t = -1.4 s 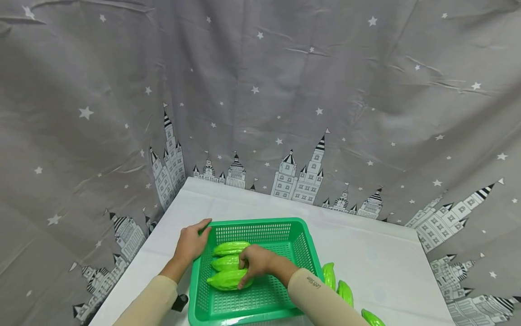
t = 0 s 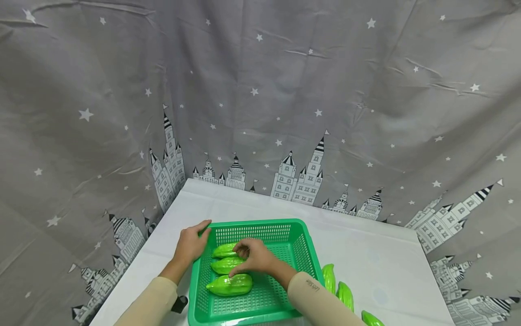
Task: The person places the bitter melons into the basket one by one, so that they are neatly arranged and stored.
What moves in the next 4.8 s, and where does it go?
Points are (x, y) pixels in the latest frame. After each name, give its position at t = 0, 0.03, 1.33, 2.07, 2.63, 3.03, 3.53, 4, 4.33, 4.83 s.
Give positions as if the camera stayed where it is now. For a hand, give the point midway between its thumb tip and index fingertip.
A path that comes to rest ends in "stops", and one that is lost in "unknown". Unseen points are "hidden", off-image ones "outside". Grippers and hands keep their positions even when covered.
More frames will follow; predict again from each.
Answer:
right hand: (222, 264) (222, 261) (256, 227) (287, 229) (307, 232) (320, 238) (339, 253) (357, 275) (364, 291) (372, 316)

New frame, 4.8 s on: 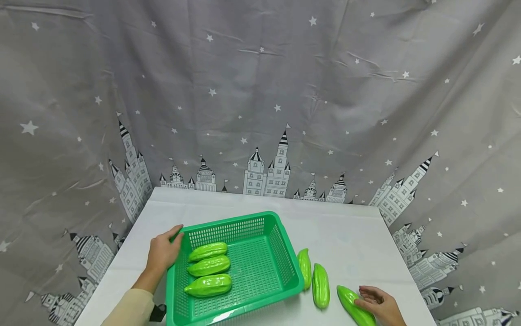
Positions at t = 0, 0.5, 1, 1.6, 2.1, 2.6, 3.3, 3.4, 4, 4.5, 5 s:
green bitter melon: (356, 307) (356, 306) (355, 305) (355, 299) (360, 277) (362, 259) (354, 247) (351, 245) (325, 234) (299, 232) (280, 230)
right hand: (345, 291) (346, 304) (344, 305) (345, 297) (352, 276) (354, 257) (347, 245) (343, 243) (318, 234) (294, 232) (275, 230)

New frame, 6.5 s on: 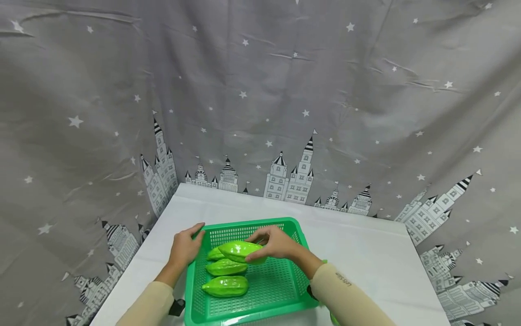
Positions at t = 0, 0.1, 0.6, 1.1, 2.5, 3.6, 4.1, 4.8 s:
green bitter melon: (242, 252) (241, 254) (228, 274) (226, 292) (230, 300) stops
right hand: (236, 251) (235, 254) (223, 273) (221, 290) (209, 273) (233, 239) (252, 232) (283, 235)

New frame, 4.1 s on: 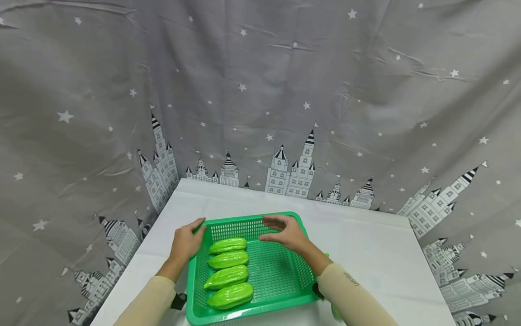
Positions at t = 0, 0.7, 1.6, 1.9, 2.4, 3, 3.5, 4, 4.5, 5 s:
green bitter melon: (335, 311) (335, 311) (335, 311) (335, 311) (335, 311) (335, 311) (346, 296) (346, 294) (345, 294) (362, 272)
right hand: (253, 227) (284, 230) (319, 249) (328, 259) (335, 273) (337, 284) (329, 287) (329, 287) (329, 286) (344, 265)

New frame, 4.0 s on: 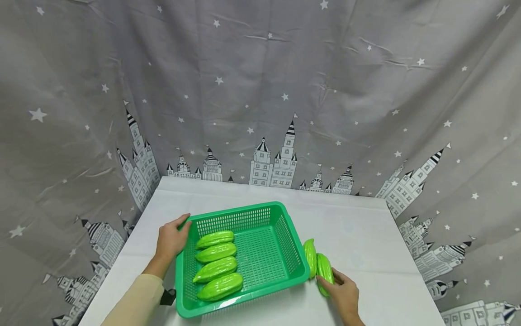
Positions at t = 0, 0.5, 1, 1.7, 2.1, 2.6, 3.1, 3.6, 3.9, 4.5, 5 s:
green bitter melon: (325, 274) (324, 274) (337, 252) (346, 227) (343, 219) (324, 208) (301, 201) (285, 201) (274, 205) (254, 206) (240, 215)
right hand: (315, 272) (314, 271) (327, 250) (337, 226) (333, 220) (316, 211) (297, 207) (280, 207) (270, 209) (251, 211) (239, 221)

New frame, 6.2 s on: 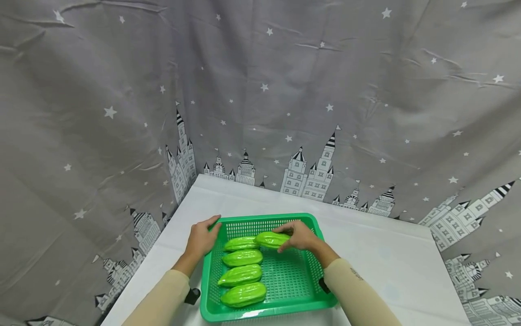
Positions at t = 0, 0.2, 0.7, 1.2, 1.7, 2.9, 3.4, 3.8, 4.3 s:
green bitter melon: (274, 240) (275, 243) (280, 244) (281, 244) (282, 244) stops
right hand: (265, 242) (265, 244) (270, 245) (272, 246) (275, 247) (270, 231) (274, 218) (275, 217) (282, 214)

